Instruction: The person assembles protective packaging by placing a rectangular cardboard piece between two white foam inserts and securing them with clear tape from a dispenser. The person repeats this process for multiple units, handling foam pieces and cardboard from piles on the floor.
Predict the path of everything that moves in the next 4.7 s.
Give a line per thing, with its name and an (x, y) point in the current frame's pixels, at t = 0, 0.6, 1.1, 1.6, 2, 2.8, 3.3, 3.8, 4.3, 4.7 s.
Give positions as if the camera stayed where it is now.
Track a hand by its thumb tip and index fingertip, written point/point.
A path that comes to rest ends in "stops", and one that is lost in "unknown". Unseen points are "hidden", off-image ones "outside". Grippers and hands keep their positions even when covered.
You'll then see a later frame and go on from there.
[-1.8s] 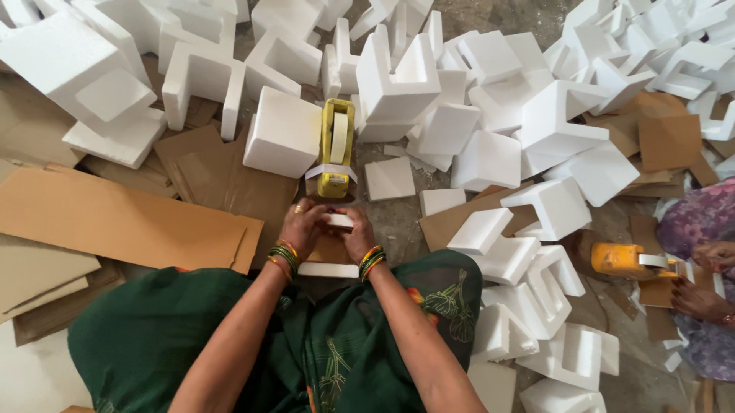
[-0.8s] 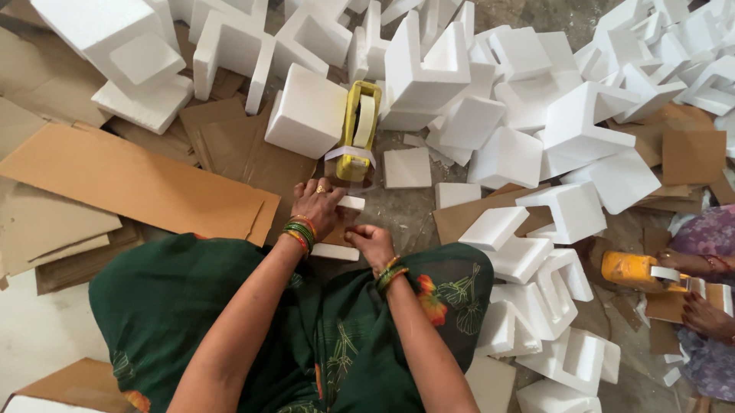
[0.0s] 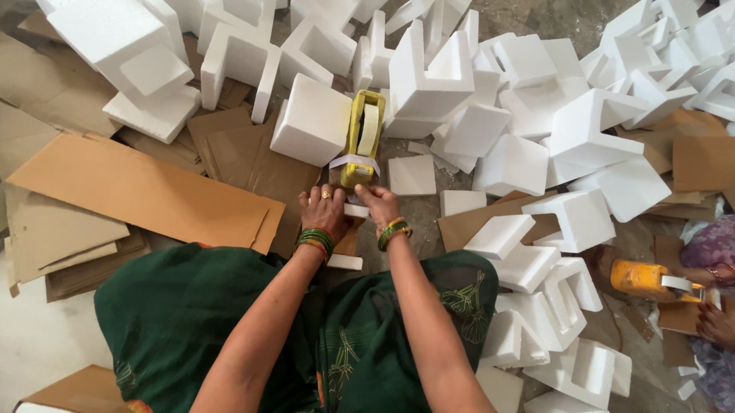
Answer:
U-shaped white foam insert covered with cardboard: (346, 235) (359, 229) (356, 230) (357, 228) (358, 231) (358, 237) (353, 245) (361, 247) (345, 234) (347, 216)
left hand: (352, 221)/(339, 198) (369, 216)/(355, 189) (338, 211)/(341, 193) (339, 209)/(344, 189) (341, 221)/(346, 197) (349, 219)/(335, 187) (343, 228)/(342, 210) (339, 240)/(341, 213) (327, 233)/(310, 220) (322, 233)/(302, 217)
right hand: (361, 188)/(366, 191) (380, 213)/(372, 199) (389, 203)/(378, 188) (355, 213)/(353, 214) (349, 230)/(346, 228) (352, 201)/(359, 198) (353, 234)/(351, 211) (381, 188)/(367, 175) (362, 150)/(368, 159) (322, 267)/(324, 259)

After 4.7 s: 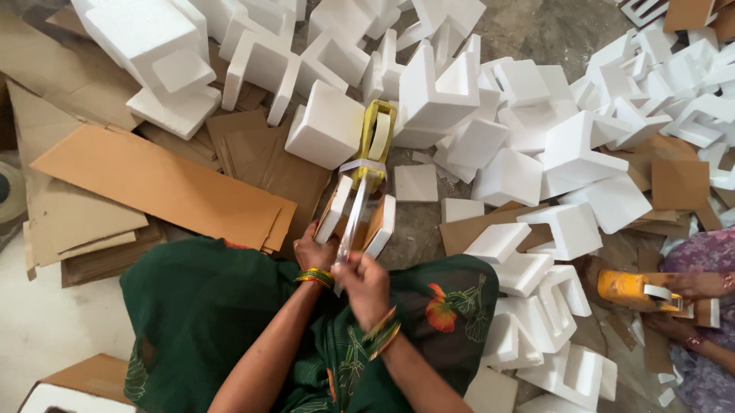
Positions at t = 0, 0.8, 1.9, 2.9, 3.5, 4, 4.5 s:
U-shaped white foam insert covered with cardboard: (357, 221) (359, 220) (361, 247) (397, 273) (375, 316) hidden hidden
long orange-brown cardboard strip: (158, 188) (158, 188) (158, 188) (158, 188) (158, 188) (158, 188) (169, 166)
stack of long orange-brown cardboard strips: (168, 193) (168, 193) (168, 193) (168, 193) (168, 193) (168, 193) (177, 168)
left hand: (333, 237)/(314, 221) (339, 231)/(333, 230) (333, 272)/(314, 238) (370, 300)/(402, 319) (352, 283)/(384, 283) (70, 169)/(63, 165) (246, 152)/(236, 144)
right hand: (337, 266)/(339, 259) (351, 258)/(352, 254) (370, 188)/(364, 195) (408, 258)/(399, 227) (363, 232)/(353, 237) (365, 235)/(359, 237) (260, 248)/(249, 223)

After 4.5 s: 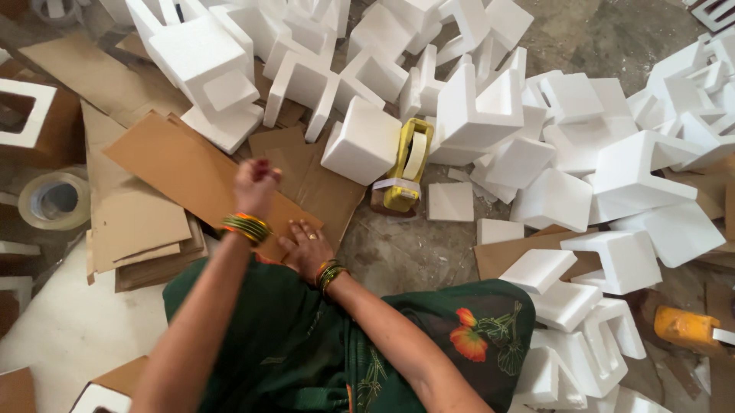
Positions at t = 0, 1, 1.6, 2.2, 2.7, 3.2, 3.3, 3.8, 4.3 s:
U-shaped white foam insert: (362, 141) (340, 180) (390, 255) (508, 254) (414, 246) (401, 240) (391, 243) (380, 253) (389, 249)
long orange-brown cardboard strip: (207, 184) (200, 179) (204, 178) (337, 322) (332, 236) (335, 242) (332, 242) (419, 258) (426, 248)
left hand: (278, 168)/(268, 160) (285, 204)/(288, 186) (293, 208)/(294, 203) (303, 239)/(315, 239) (300, 182)/(310, 191) (314, 214)/(310, 209) (316, 217)/(313, 214) (346, 226)/(342, 224) (359, 256)/(369, 236)
right hand: (290, 261)/(280, 237) (352, 202)/(351, 177) (383, 291)/(394, 275) (517, 272)/(524, 266) (393, 253)/(413, 237) (372, 245)/(392, 232) (367, 244)/(388, 232) (342, 270)/(357, 243) (350, 275)/(348, 261)

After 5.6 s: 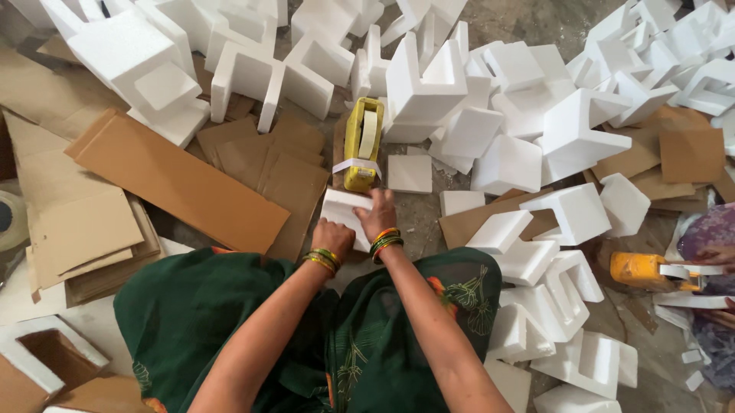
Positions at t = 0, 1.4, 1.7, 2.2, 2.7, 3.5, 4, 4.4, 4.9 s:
long orange-brown cardboard strip: (350, 266) (330, 253) stops
short brown cardboard strip: (291, 197) (291, 197) (288, 188) (269, 169) (347, 226) (347, 199) (345, 214) (342, 200) (341, 204)
left hand: (346, 238)/(344, 245) (298, 207)/(264, 178) (309, 220)/(278, 180) (238, 166)/(242, 164) (331, 179)/(340, 188) (336, 209)/(335, 206) (333, 224)/(327, 219) (337, 216)/(320, 220) (338, 217)/(324, 216)
right hand: (356, 211)/(367, 194) (347, 251)/(346, 215) (329, 254)/(346, 211) (325, 249)/(346, 209) (350, 224)/(343, 213) (360, 216)/(364, 220) (356, 222)/(362, 218) (354, 217)/(362, 218) (356, 239)/(368, 241)

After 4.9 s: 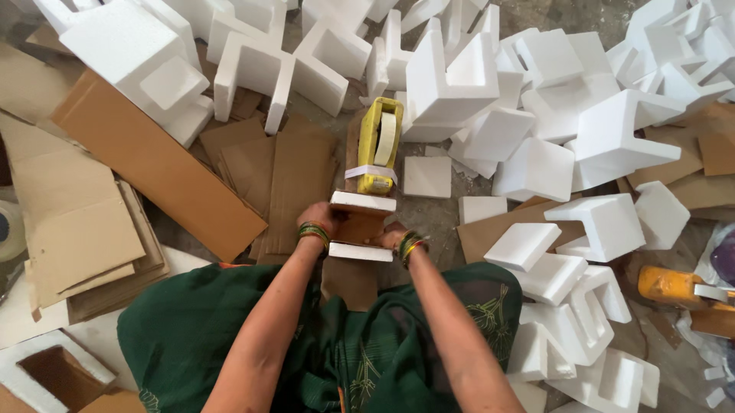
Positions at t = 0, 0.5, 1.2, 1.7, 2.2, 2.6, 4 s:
long orange-brown cardboard strip: (350, 282) (344, 280) (345, 294) (346, 288) (355, 295) (359, 319) (378, 327)
left hand: (350, 216)/(335, 214) (334, 225)/(326, 205) (338, 231)/(329, 197) (350, 188)/(350, 183) (351, 190)/(355, 188) (361, 208)/(356, 187) (364, 212)/(370, 201)
right hand: (367, 238)/(380, 239) (373, 228)/(377, 241) (364, 215)/(393, 190) (390, 207)/(396, 195) (381, 208)/(393, 193) (387, 209)/(393, 196) (386, 166)/(385, 169)

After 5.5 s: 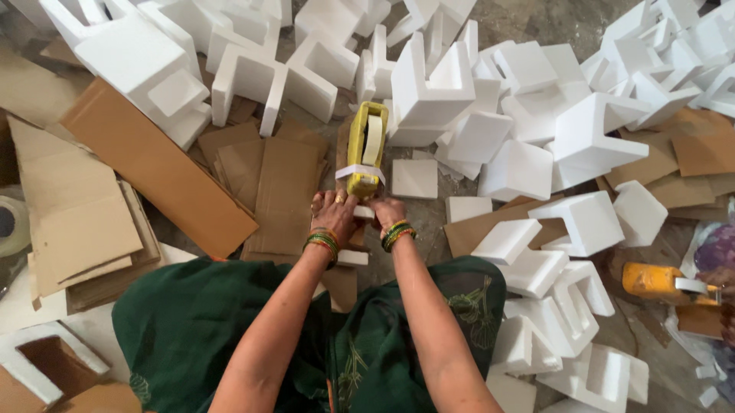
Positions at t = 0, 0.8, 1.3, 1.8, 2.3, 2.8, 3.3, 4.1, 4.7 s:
long orange-brown cardboard strip: (340, 287) (341, 285) (338, 284) (343, 285) (335, 288) (337, 287) (339, 289) (350, 246) (361, 206)
short brown cardboard strip: (357, 235) (357, 234) (358, 237) (352, 234) (341, 240) (357, 241) (356, 246) (362, 239) (357, 267)
left hand: (361, 223)/(353, 201) (337, 216)/(340, 191) (340, 215)/(346, 198) (341, 213)/(347, 197) (343, 219)/(344, 198) (349, 219)/(343, 200) (351, 224)/(348, 205) (345, 244)/(340, 216) (332, 246)/(348, 210)
right hand: (369, 198)/(368, 204) (376, 226)/(377, 216) (368, 169)/(370, 174) (349, 234)/(350, 234) (351, 228)/(354, 227) (354, 197)/(363, 198) (351, 214)/(360, 207) (376, 246)/(396, 208) (381, 244)/(383, 239)

